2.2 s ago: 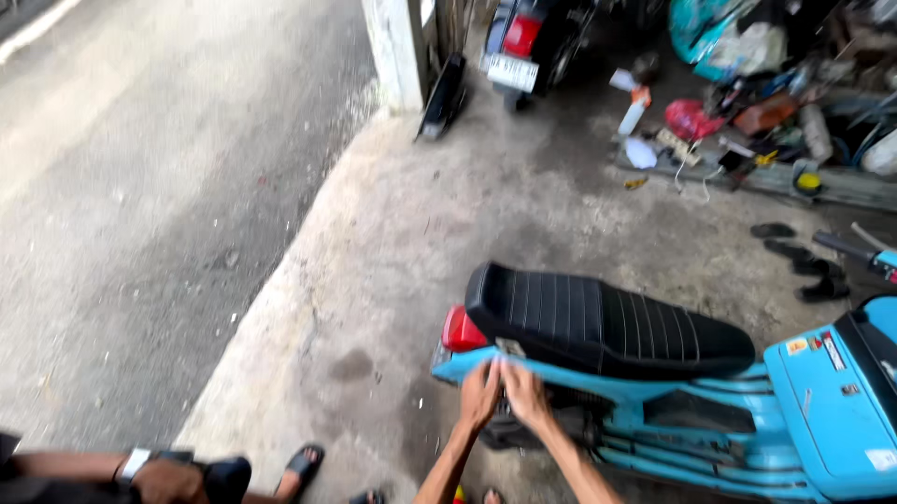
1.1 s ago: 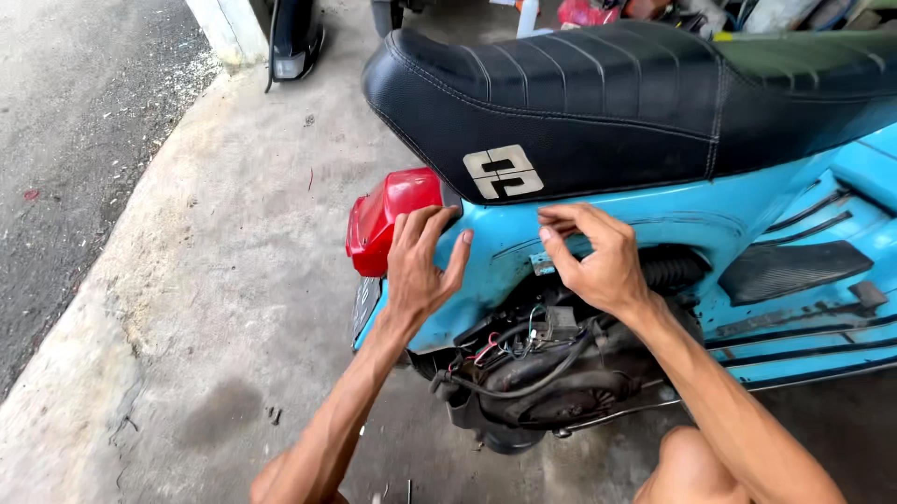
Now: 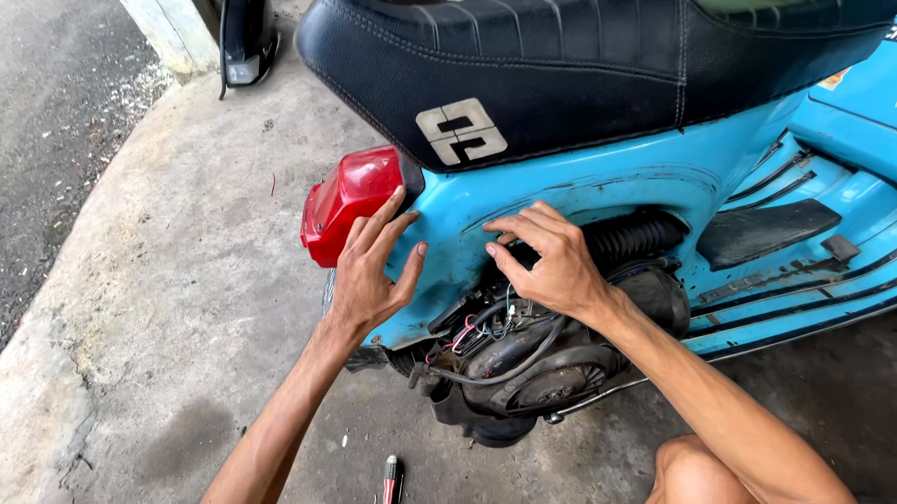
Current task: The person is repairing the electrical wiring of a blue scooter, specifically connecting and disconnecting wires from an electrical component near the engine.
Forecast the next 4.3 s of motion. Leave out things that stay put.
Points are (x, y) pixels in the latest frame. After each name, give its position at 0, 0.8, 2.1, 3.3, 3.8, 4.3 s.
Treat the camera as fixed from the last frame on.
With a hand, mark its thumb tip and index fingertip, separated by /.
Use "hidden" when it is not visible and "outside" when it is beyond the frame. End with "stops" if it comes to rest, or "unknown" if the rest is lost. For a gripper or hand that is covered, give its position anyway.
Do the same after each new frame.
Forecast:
left hand: (421, 242)/(418, 216) (467, 302)/(462, 291) (502, 332)/(500, 328) (502, 328)/(500, 334) (502, 323)/(503, 328) (504, 321)/(506, 322)
right hand: (487, 244)/(483, 231) (507, 293)/(502, 283) (517, 324)/(512, 318) (526, 338)/(525, 344) (521, 331)/(524, 334) (517, 335)/(519, 340)

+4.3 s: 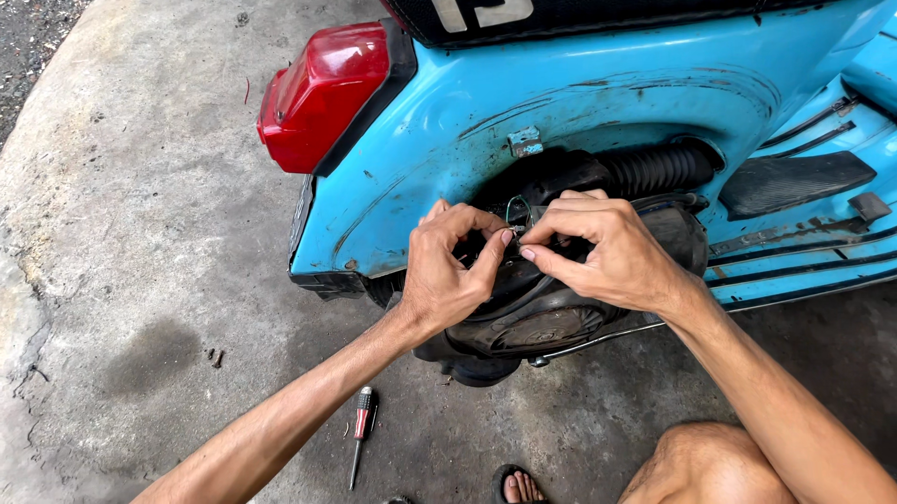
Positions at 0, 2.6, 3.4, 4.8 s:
green wire: (512, 207) hidden (525, 252) (498, 214)
thin black wire: hidden hidden (529, 288) (541, 225)
left hand: (506, 231)/(509, 232) (515, 284)/(524, 278) (500, 277)/(516, 281) (499, 248)/(482, 266)
right hand: (525, 249)/(528, 255) (574, 267)/(627, 287) (539, 277)/(534, 290) (536, 240)/(521, 243)

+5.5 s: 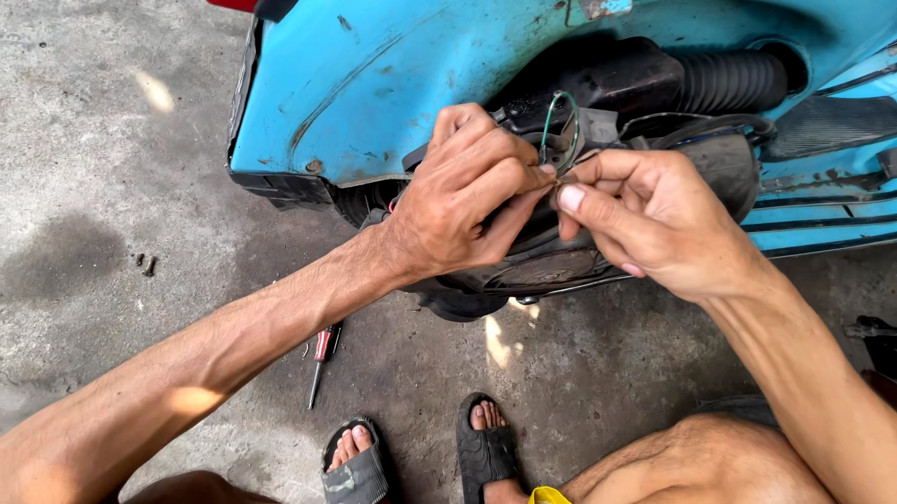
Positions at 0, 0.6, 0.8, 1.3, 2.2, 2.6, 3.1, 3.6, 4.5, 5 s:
green wire: (549, 119) (540, 115) (553, 122) (558, 133) (564, 152) (566, 165) (572, 152) (560, 164) stops
piece of black electrical tape: hidden hidden hidden (545, 178) (526, 198) (527, 210) (533, 192) (516, 204) (510, 202) (502, 204)
thin black wire: (575, 179) (673, 116) (669, 130) (675, 125) (687, 116) stops
left hand: (548, 171)/(530, 183) (551, 162)/(522, 181) (540, 193)/(517, 197) (493, 212)/(492, 207) (483, 132)/(492, 128) (497, 151)/(505, 140) (529, 206)/(522, 180) (500, 214)/(505, 212) (492, 211)/(491, 203) (496, 225)/(497, 198)
right hand: (558, 201)/(557, 219) (648, 141)/(642, 187) (662, 154)/(694, 235) (654, 152)/(656, 114) (546, 191)/(547, 190) (544, 197)/(544, 192) (553, 179)/(551, 188) (541, 198)/(543, 189) (543, 185)/(545, 180) (531, 185)/(534, 184)

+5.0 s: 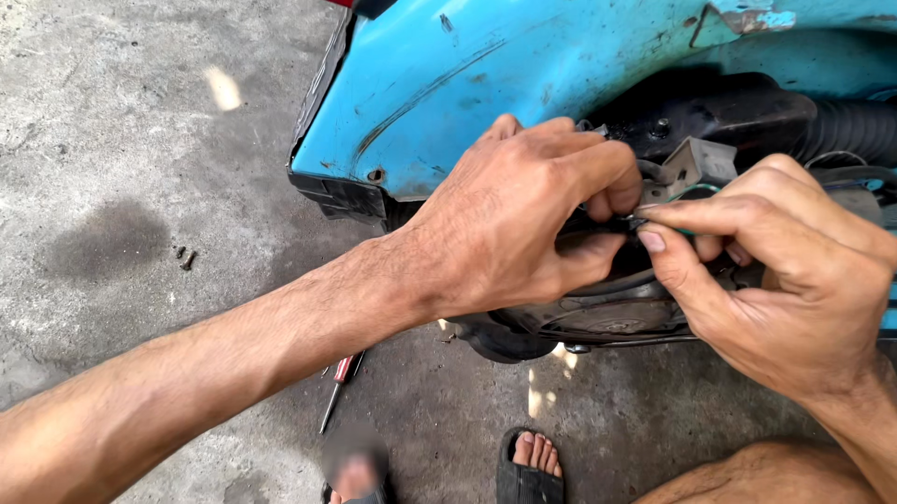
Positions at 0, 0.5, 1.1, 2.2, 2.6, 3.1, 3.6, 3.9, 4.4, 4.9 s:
green wire: (701, 192) (696, 212) (702, 199) (739, 229) (706, 227) (700, 231) (693, 234) (704, 243) (708, 176) (686, 218)
piece of black electrical tape: (631, 223) (639, 220) (648, 217) (677, 239) (651, 234) (650, 208) (634, 205) (639, 216) (639, 434) hidden
left hand: (605, 249)/(614, 217) (633, 221)/(645, 209) (609, 209)/(657, 204) (637, 241)/(664, 216) (623, 241)/(663, 211) (651, 224)/(644, 176) (663, 215)/(704, 197) (621, 224)/(683, 212) outside (600, 441)/(592, 450)
right hand: (649, 208)/(656, 207) (650, 232)/(662, 238) (651, 219)/(662, 227) (685, 236)/(699, 223) (666, 226)/(712, 200) (665, 189)/(723, 221) (675, 196)/(715, 236) (653, 217)/(689, 222) (728, 158)/(716, 177) (694, 218)/(687, 222)

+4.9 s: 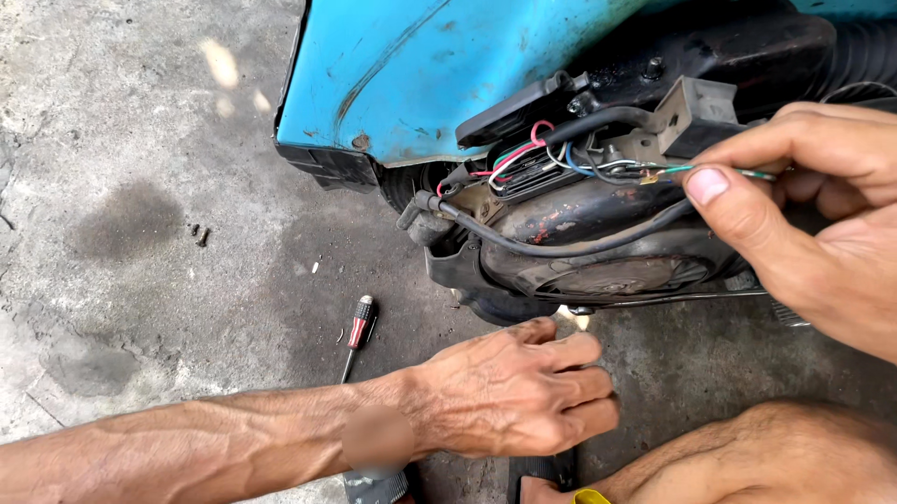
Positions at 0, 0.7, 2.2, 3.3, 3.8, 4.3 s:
green wire: (681, 169) (811, 76) (808, 141) (734, 150) (728, 153) (707, 160)
white wire: (605, 167) (605, 167) hidden hidden (664, 168) hidden
left hand: (596, 403)/(587, 411) (665, 324)/(656, 296) (681, 160)/(723, 144) (653, 148)/(676, 144) (627, 134)/(662, 142) (643, 136)/(654, 147)
right hand: (692, 169)/(685, 174) (770, 110)/(740, 120) (741, 166)/(754, 171) (717, 139)/(709, 164) (726, 128)/(721, 158) (703, 157)/(692, 174)

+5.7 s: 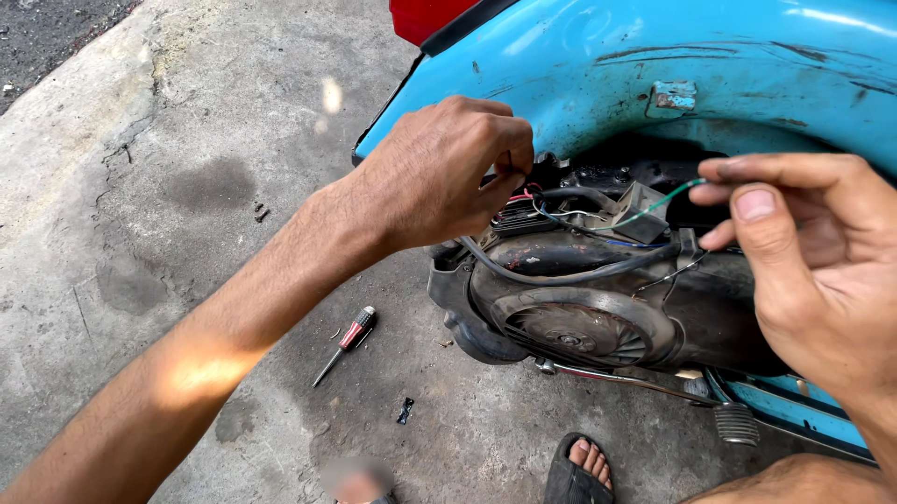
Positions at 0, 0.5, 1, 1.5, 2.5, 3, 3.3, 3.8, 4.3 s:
green wire: (659, 204) (666, 177) (654, 178) (654, 178) hidden hidden hidden hidden hidden
white wire: (568, 214) (565, 216) (571, 205) (554, 221) (530, 200) (517, 180) (528, 200) (525, 204) hidden
left hand: (508, 169)/(511, 180) (526, 185)/(535, 189) (549, 163)/(558, 165) (513, 201)/(494, 227) (476, 203)/(503, 181) (480, 159)/(488, 153) (512, 178)/(511, 171) (485, 207)/(485, 207) (495, 181)/(496, 194)
right hand: (739, 189)/(736, 174) (624, 240)/(635, 199) (612, 227)/(614, 222) (658, 156)/(672, 170) (538, 227)/(546, 216) (552, 202)/(556, 199) (553, 202)/(543, 193) (572, 192)/(533, 193) (527, 211)/(525, 192)

